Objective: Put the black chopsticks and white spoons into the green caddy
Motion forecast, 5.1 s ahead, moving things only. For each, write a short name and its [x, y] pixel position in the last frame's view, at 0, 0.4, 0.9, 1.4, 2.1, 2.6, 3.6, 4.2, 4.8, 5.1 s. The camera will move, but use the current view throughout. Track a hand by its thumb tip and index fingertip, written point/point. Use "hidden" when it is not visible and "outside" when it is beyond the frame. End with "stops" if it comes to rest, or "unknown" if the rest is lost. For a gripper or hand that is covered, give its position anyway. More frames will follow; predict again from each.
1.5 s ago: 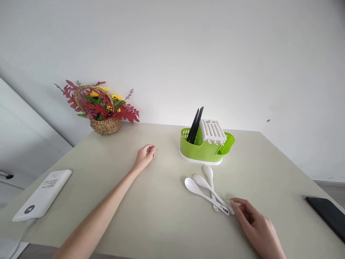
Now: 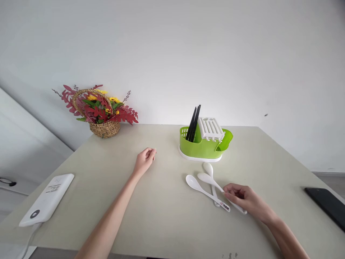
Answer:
white spoon: [220, 189] [224, 189] [240, 197] [161, 119] [186, 134] [196, 138] stops
white spoon with dark label: [206, 193] [206, 193] [206, 193] [206, 193] [206, 193] [206, 193] [190, 184] [173, 121] [183, 135] [185, 138]
left hand: [156, 150]/[156, 155] [174, 162]/[174, 163] [235, 187]/[225, 187] [149, 123]/[152, 128] [193, 131]/[182, 133] [194, 130]/[189, 135] [177, 172]/[172, 179] [161, 123]/[156, 125] [178, 136]/[181, 136] [180, 138]/[184, 135]
right hand: [224, 192]/[226, 200] [230, 194]/[228, 199] [241, 198]/[238, 204] [241, 184]/[240, 193] [237, 187]/[232, 192] stops

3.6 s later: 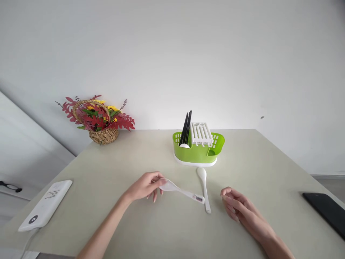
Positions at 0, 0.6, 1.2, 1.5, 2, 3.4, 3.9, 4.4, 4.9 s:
white spoon with dark label: [181, 191] [162, 129] [175, 142] [177, 145] stops
white spoon: [205, 188] [205, 188] [205, 188] [205, 188] [205, 188] [185, 221] [189, 221] [156, 167] [166, 127]
left hand: [167, 180]/[164, 186] [150, 132]/[147, 134] [169, 144]/[173, 143] [171, 145]/[175, 142] [157, 173]/[158, 171] [176, 196]/[180, 198] [182, 195]/[183, 191] [136, 153]/[143, 144] [160, 123]/[155, 116]
right hand: [225, 195]/[222, 200] [225, 196]/[222, 200] [224, 196]/[221, 200] [224, 195]/[222, 200] [216, 193]/[215, 199] [183, 215]/[195, 225] [185, 216]/[195, 228] [183, 219]/[185, 227] [182, 219]/[184, 225]

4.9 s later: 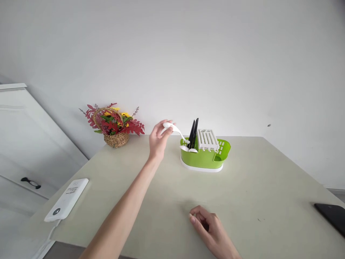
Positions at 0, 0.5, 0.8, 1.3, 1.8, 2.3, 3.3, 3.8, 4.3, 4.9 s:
white spoon: [177, 131] [180, 141] [179, 143] [219, 139] stops
left hand: [172, 127]/[166, 122] [181, 141]/[178, 136] [179, 142]/[178, 138] [152, 157]/[161, 159] [157, 163]/[164, 169] [160, 166]/[165, 172] [170, 169]/[172, 175] [174, 175]/[175, 182] [174, 178]/[174, 184] [174, 178]/[174, 182]
right hand: [190, 217]/[192, 224] [190, 216]/[191, 223] [190, 214]/[191, 221] [206, 190]/[211, 181] [209, 171]/[217, 159] [229, 166]/[240, 156] [197, 179]/[198, 167] unknown

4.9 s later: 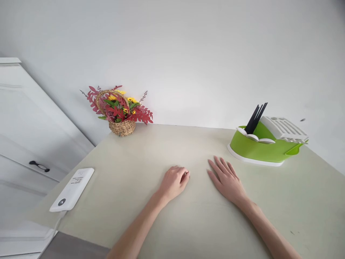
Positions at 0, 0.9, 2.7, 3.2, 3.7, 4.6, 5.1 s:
bunch of black chopsticks: [255, 119] [255, 119] [255, 119] [255, 119] [255, 119] [255, 119] [183, 130]
green utensil caddy: [265, 145] [265, 145] hidden hidden [202, 155] [199, 154] [199, 156]
left hand: [187, 174]/[187, 178] [190, 178]/[185, 163] [188, 178]/[185, 164] [185, 177]/[184, 164] [171, 167]/[166, 154] [152, 123]/[152, 121] [197, 119]/[192, 120]

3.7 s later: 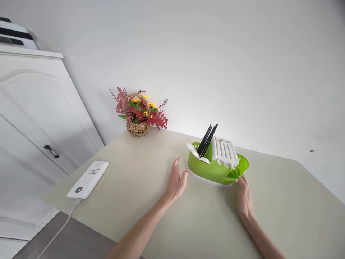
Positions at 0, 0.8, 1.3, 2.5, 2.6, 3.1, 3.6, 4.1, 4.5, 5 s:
bunch of black chopsticks: [206, 141] [206, 141] [209, 138] [137, 172] [137, 176] [141, 187] [142, 188] [146, 202] stops
left hand: [184, 171]/[180, 158] [177, 127]/[176, 126] [216, 130]/[210, 130] [152, 144]/[150, 146] [154, 148]/[151, 151] [154, 158]/[153, 157] [156, 161]/[156, 151] [166, 159]/[164, 152] [206, 165]/[203, 144] [207, 159]/[200, 155]

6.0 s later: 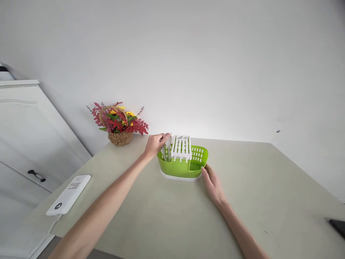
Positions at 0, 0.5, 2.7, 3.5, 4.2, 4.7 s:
white spoon: [168, 147] [169, 142] hidden [156, 181] [156, 185] [156, 185]
white spoon with dark label: [164, 150] [167, 147] hidden [144, 183] [148, 190] [147, 205]
white spoon: [162, 150] [163, 145] hidden [127, 193] [125, 200] [125, 200]
left hand: [170, 135]/[160, 145] [173, 126]/[163, 137] unknown
right hand: [203, 168]/[200, 161] [203, 168]/[200, 161] [203, 171]/[201, 165] [204, 171]/[201, 164] [205, 170]/[201, 163] [205, 173]/[208, 161]

